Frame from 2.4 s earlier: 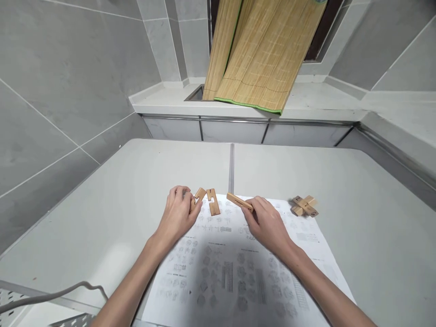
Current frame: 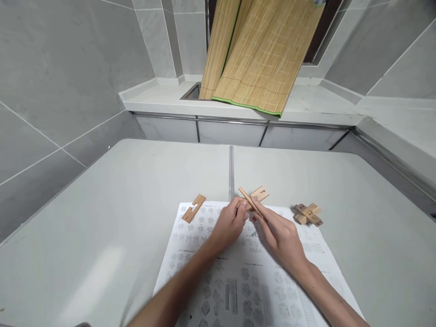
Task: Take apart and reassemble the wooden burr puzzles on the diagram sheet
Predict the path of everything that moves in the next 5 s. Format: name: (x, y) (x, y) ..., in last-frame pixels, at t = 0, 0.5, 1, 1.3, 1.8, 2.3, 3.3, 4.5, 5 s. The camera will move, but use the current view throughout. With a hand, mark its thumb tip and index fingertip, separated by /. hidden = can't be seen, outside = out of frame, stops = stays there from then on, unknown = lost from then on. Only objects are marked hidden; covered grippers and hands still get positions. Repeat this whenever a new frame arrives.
flat wooden puzzle piece with closed slot: (251, 202) (249, 203) (238, 209) (225, 214) (192, 214) (163, 216) (256, 213) (253, 217) (277, 204)
flat notched wooden piece with black mark: (257, 197) (257, 196) (247, 205) (234, 212) (189, 210) (159, 214) hidden hidden (295, 208)
flat notched wooden puzzle piece: (194, 208) (194, 208) (194, 208) (194, 208) (192, 212) (190, 216) (244, 213) (254, 220) (286, 207)
right hand: (259, 217)/(250, 199) (260, 218)/(251, 205) (251, 233)/(239, 218) (237, 245)/(221, 230) (200, 251)/(185, 228) (182, 226)/(189, 202) (246, 232)/(240, 199) (268, 233)/(254, 212) (288, 218)/(287, 210)

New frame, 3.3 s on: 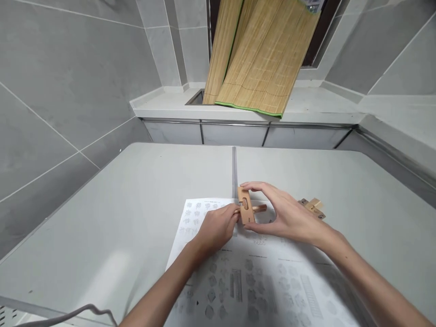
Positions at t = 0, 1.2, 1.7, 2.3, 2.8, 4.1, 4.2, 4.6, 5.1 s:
flat wooden puzzle piece with closed slot: (259, 209) (255, 212) (279, 199) (271, 198) stops
flat notched wooden piece with black mark: hidden hidden (296, 201) (288, 197) stops
flat notched wooden puzzle piece: (246, 206) (256, 214) (287, 201) (279, 199) stops
left hand: (236, 214)/(237, 223) (242, 215)/(240, 225) (242, 217)/(246, 216) (242, 217)/(247, 221) (240, 218)/(244, 224) (239, 217)/(244, 223) (239, 217)/(244, 222) (235, 219)/(241, 223) (189, 256)/(190, 260)
right hand: (248, 222)/(241, 191) (268, 223)/(255, 205) (288, 209)/(288, 203) (281, 182)/(278, 181) (254, 263)/(259, 254) (248, 268)/(258, 253) (247, 267)/(257, 253) (245, 265)/(257, 256) (315, 284)/(321, 300)

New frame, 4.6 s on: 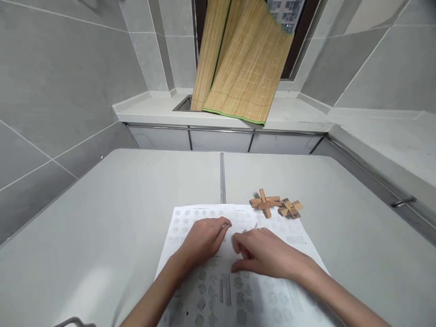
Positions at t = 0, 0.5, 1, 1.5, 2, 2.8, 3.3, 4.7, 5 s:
narrow-notched wooden puzzle block: (290, 209) (290, 209) (290, 209) (290, 209) (290, 209) (290, 209) (290, 209) (252, 208) (254, 212)
notched wooden puzzle block: (296, 206) (296, 206) (296, 206) (296, 206) (296, 206) (296, 206) (296, 206) (257, 212) (259, 215)
notched wooden puzzle block: (292, 211) (292, 211) (292, 211) (292, 211) (292, 211) (292, 211) (292, 211) (252, 204) (254, 208)
left hand: (225, 226)/(230, 229) (179, 267)/(180, 271) (176, 283)/(174, 290) (175, 287)/(174, 291) (174, 288)/(173, 291) (173, 280)/(173, 283) (178, 273)/(176, 277) (254, 218)/(259, 205) (255, 224)/(254, 207)
right hand: (235, 271)/(246, 261) (297, 283)/(303, 297) (295, 289)/(298, 295) (297, 292)/(300, 298) (296, 292)/(297, 296) (295, 290)/(299, 298) (304, 251)/(301, 265) (257, 215)/(257, 234) (257, 218)/(261, 238)

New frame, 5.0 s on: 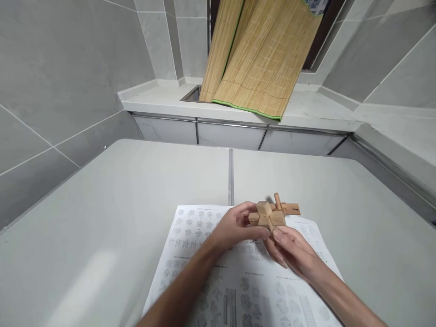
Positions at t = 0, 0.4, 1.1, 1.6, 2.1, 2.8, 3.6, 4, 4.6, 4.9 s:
narrow-notched wooden puzzle block: (266, 218) (256, 214) (254, 222) (223, 219) hidden hidden (218, 218) (218, 218) (227, 232) (229, 245)
notched wooden puzzle block: (270, 222) (268, 219) (267, 229) (250, 219) (241, 237) (242, 238) (204, 209) (209, 216) (218, 236) (223, 248)
notched wooden puzzle block: (265, 213) (265, 208) (266, 217) (263, 226) (252, 245) (250, 255) (248, 234) (249, 231) (244, 236) (245, 245)
left hand: (272, 238)/(269, 214) (274, 231)/(261, 207) (271, 249)/(267, 226) (228, 234)/(226, 213) (239, 249)/(242, 227) (234, 234)/(239, 231) (205, 215)/(192, 223) (206, 228)/(195, 228) (236, 254)/(231, 220) (248, 268)/(241, 232)
right hand: (274, 230)/(277, 253) (267, 222)/(271, 239) (272, 234)/(273, 244) (269, 243)/(273, 253) (257, 257)/(262, 266) (259, 264)/(273, 273) (255, 245)/(267, 261) (254, 241)/(267, 257) (249, 249)/(264, 260) (248, 258)/(253, 257)

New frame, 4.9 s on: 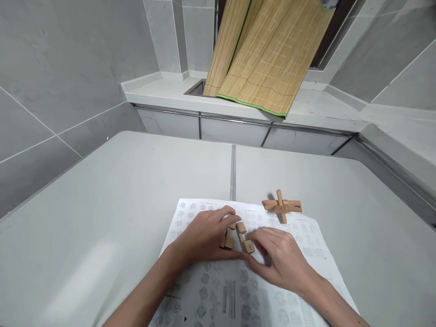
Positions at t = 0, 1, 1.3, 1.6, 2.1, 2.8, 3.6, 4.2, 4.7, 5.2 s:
flat wooden puzzle piece with closed slot: (275, 207) (275, 207) (275, 207) (275, 207) (275, 206) (263, 242) (246, 232) (248, 232) (248, 232) (268, 207)
flat notched wooden piece with black mark: (290, 206) (290, 206) (290, 206) (290, 206) (290, 205) (262, 249) (243, 238) (247, 244) (243, 238) (267, 215)
flat notched wooden puzzle piece: (281, 205) (281, 205) (281, 205) (281, 205) (279, 199) (266, 235) (244, 228) (245, 227) (238, 238) (230, 221)
narrow-notched wooden puzzle block: (230, 238) (200, 207) (191, 203) stops
notched wooden puzzle block: (223, 240) (194, 210) (184, 205) stops
notched wooden puzzle block: (245, 238) (208, 205) (199, 201) stops
left hand: (247, 260)/(241, 225) (212, 216)/(208, 200) (202, 211)/(198, 197) (203, 210)/(195, 186) (226, 223)/(225, 211) (256, 277)/(245, 212) (258, 267)/(243, 214) (261, 284)/(246, 217) (245, 237)/(236, 202) (237, 237)/(231, 201)
right hand: (248, 250)/(252, 250) (251, 241)/(244, 237) (253, 239)/(244, 238) (255, 230)/(250, 237) (286, 202)/(270, 212) (251, 253)/(256, 263) (259, 234)/(251, 234) (260, 235)/(254, 235) (264, 238)/(254, 236) (280, 215)/(276, 214)

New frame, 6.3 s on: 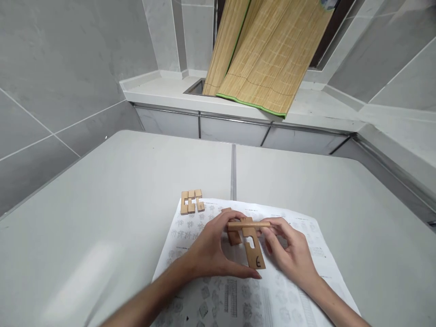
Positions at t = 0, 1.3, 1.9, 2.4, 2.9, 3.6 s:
flat wooden puzzle piece with closed slot: (250, 225) (249, 226) (249, 224) (245, 231) (242, 232) (237, 232)
flat notched wooden piece with black mark: (252, 244) (253, 246) (254, 244) (255, 255) (260, 254) (263, 249)
left hand: (261, 281)/(249, 220) (257, 278)/(247, 224) (261, 275)/(248, 222) (244, 228)/(245, 242) (245, 229)/(236, 247) (243, 227)/(228, 251)
right hand: (264, 228)/(260, 231) (265, 228)/(260, 230) (265, 227)/(260, 228) (257, 235)/(246, 234) (254, 232)/(244, 240) (252, 232)/(255, 256)

